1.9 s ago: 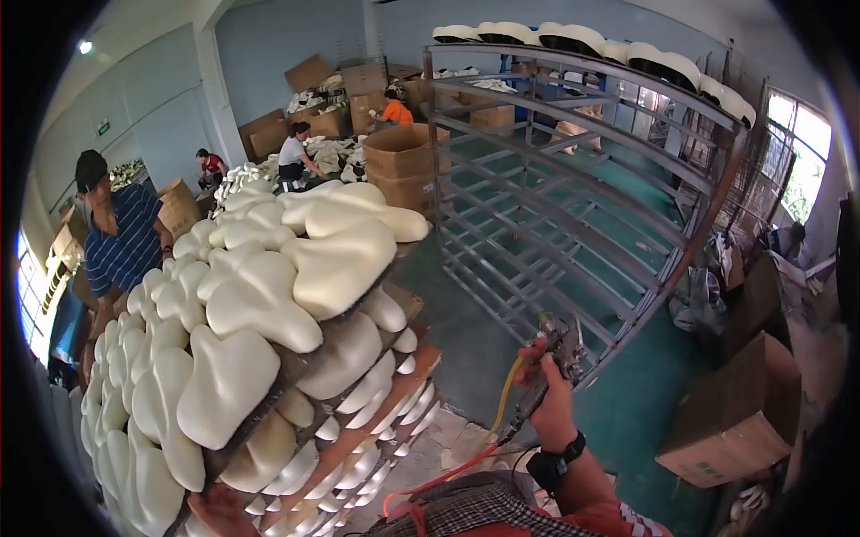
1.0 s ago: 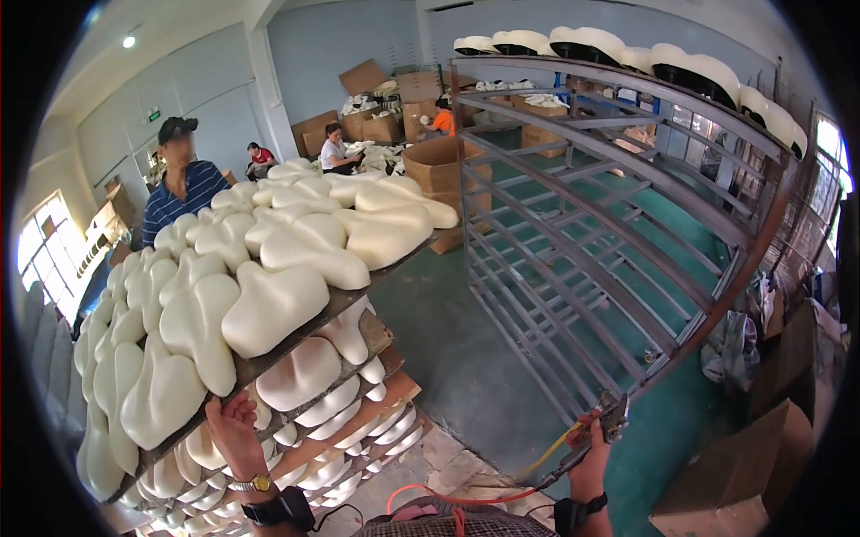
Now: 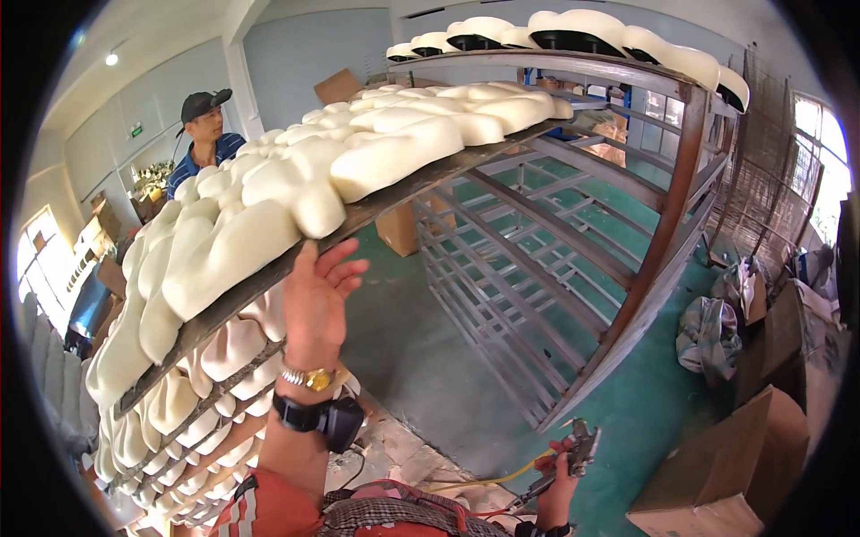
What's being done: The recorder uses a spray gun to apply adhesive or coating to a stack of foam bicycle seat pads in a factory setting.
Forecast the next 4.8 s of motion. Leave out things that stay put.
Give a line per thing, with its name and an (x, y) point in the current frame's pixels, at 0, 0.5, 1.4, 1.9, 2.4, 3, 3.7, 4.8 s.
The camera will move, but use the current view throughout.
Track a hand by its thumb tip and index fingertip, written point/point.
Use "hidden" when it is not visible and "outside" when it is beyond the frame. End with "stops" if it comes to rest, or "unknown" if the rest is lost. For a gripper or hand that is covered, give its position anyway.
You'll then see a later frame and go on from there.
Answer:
metal spray gun: (576, 448) (468, 423) (60, 356) (75, 409) hidden hidden hidden (65, 408)
board of foam seat pads: (316, 175) (365, 139) stops
yellow and orange hoses: (490, 497) (427, 488) outside hidden hidden hidden hidden hidden
left hand: (307, 245)/(332, 243) (431, 330)/(436, 326) unknown
right hand: (564, 454)/(568, 442) (456, 445)/(460, 423) (63, 365)/(68, 369) (80, 422)/(75, 406) unknown

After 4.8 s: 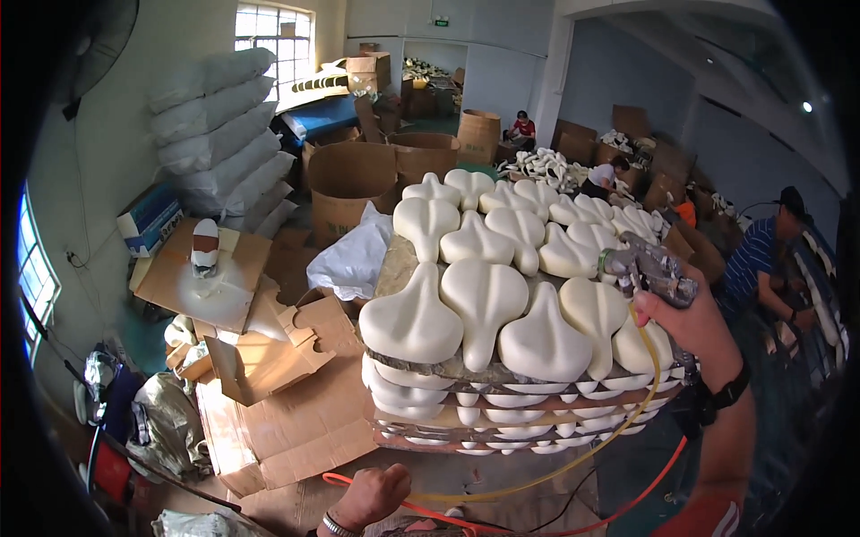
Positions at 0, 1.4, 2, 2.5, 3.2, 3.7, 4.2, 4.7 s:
metal spray gun: (650, 273) (731, 422) (728, 309) (726, 277) (762, 383) (767, 439) (765, 315) (755, 293)
yellow and orange hoses: (544, 494) outside (618, 526) (665, 476) outside outside (712, 471) (719, 437)
left hand: (408, 482)/(403, 479) outside (476, 536)/outside (531, 505)/(520, 509) outside outside (588, 515)/(577, 518) (609, 496)/(599, 498)
right hand: (639, 298)/(640, 260) (707, 461)/(718, 407) (716, 337)/(714, 305) (720, 300)/(717, 270) (752, 418)/(752, 375) (762, 464)/(764, 419) (763, 333)/(759, 299) (751, 312)/(747, 284)

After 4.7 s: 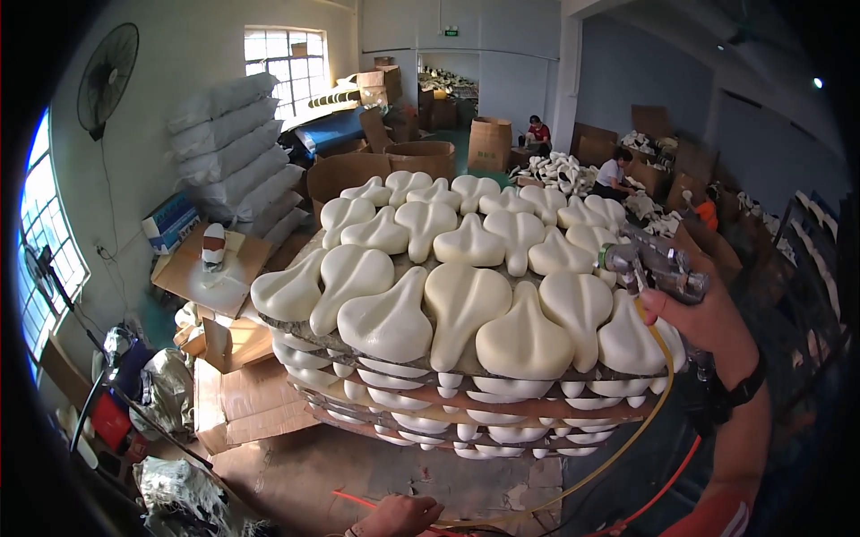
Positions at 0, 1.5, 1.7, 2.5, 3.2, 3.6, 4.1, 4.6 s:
metal spray gun: (656, 267) (694, 466) (726, 366) (713, 314) (735, 485) (744, 502) (769, 354) (760, 299)
yellow and orange hoses: (578, 497) outside outside (616, 525) outside outside outside (674, 511)
left hand: (436, 512)/(430, 510) outside outside (471, 534)/(465, 533) outside outside outside (517, 535)/(519, 528)
right hand: (644, 299)/(638, 252) (670, 505)/(690, 430) (707, 410)/(718, 343) (701, 339)/(699, 296) (711, 523)/(737, 455) outside/(745, 479) (758, 383)/(764, 330) (751, 325)/(752, 285)

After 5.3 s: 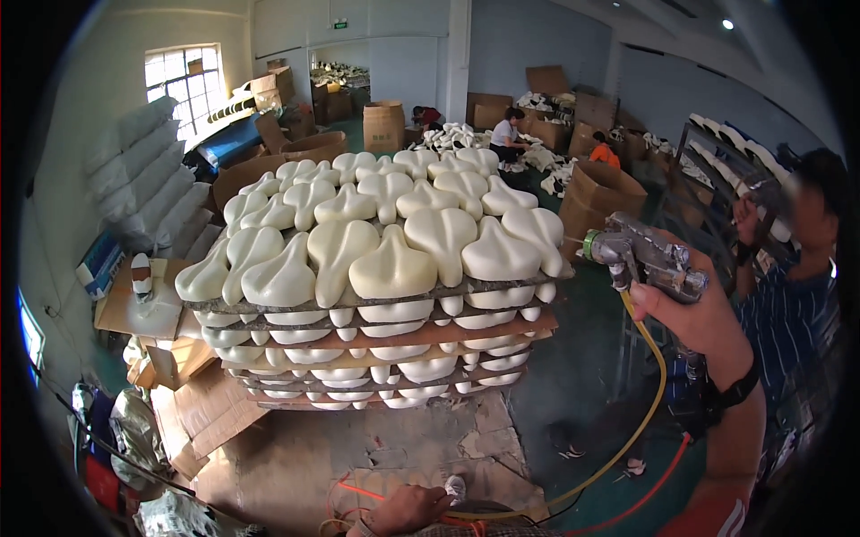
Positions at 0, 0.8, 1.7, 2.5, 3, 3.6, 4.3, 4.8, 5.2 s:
metal spray gun: (646, 259) (631, 215) (638, 196) (661, 204) (669, 251) (705, 311) (718, 276) (718, 254) (720, 262)
yellow and orange hoses: (585, 491) (585, 456) (617, 356) (640, 366) (632, 405) (628, 482) (652, 469) (662, 440) (673, 433)
left hand: (447, 506)/(445, 501) (445, 478)/(437, 479) (500, 423)/(491, 425) (514, 431)/(510, 429) (508, 450)/(502, 447) (495, 501)/(490, 497) (512, 495)/(504, 492) (534, 480)/(526, 477) (540, 470)/(533, 468)
right hand: (635, 304)/(627, 254) (624, 240)/(618, 208) (636, 212)/(626, 188) (660, 219)/(652, 198) (672, 273)/(657, 240) (705, 343)/(695, 293) (714, 301)/(708, 264) (715, 280)/(708, 243) (719, 288)/(711, 253)

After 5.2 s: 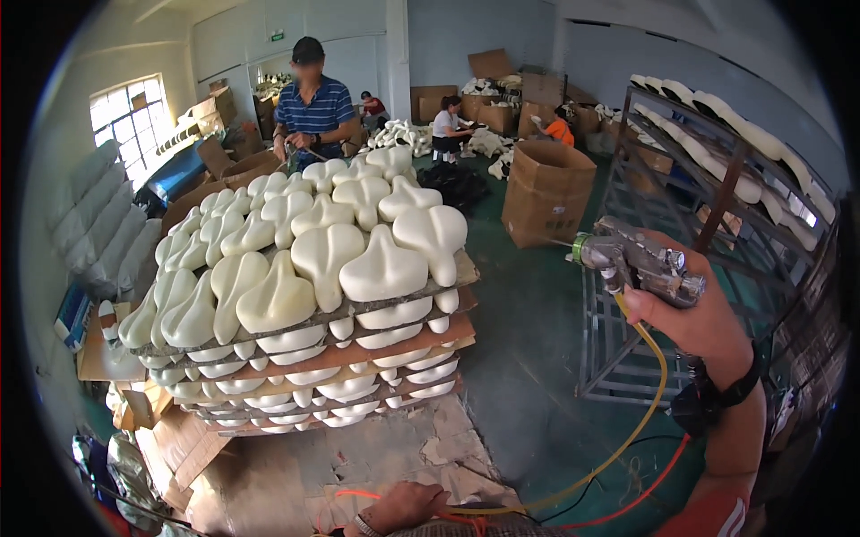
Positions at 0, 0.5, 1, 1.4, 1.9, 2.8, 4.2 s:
metal spray gun: (637, 264) (609, 373) (593, 462) (585, 461) (560, 484) hidden hidden
yellow and orange hoses: (578, 490) (542, 485) (448, 494) hidden hidden hidden hidden
left hand: (443, 502)/(437, 499) (418, 478)/(410, 479) (388, 494)/(391, 490) (399, 474)/(395, 477) (400, 487)/(395, 493) (411, 488)/(409, 491) (397, 501)/(402, 495)
right hand: (632, 307)/(622, 250) (604, 393)/(602, 362) (586, 469)/(588, 460) (578, 471)/(581, 461) (551, 492)/(556, 486) (568, 518)/(569, 507) (550, 525)/(547, 518)

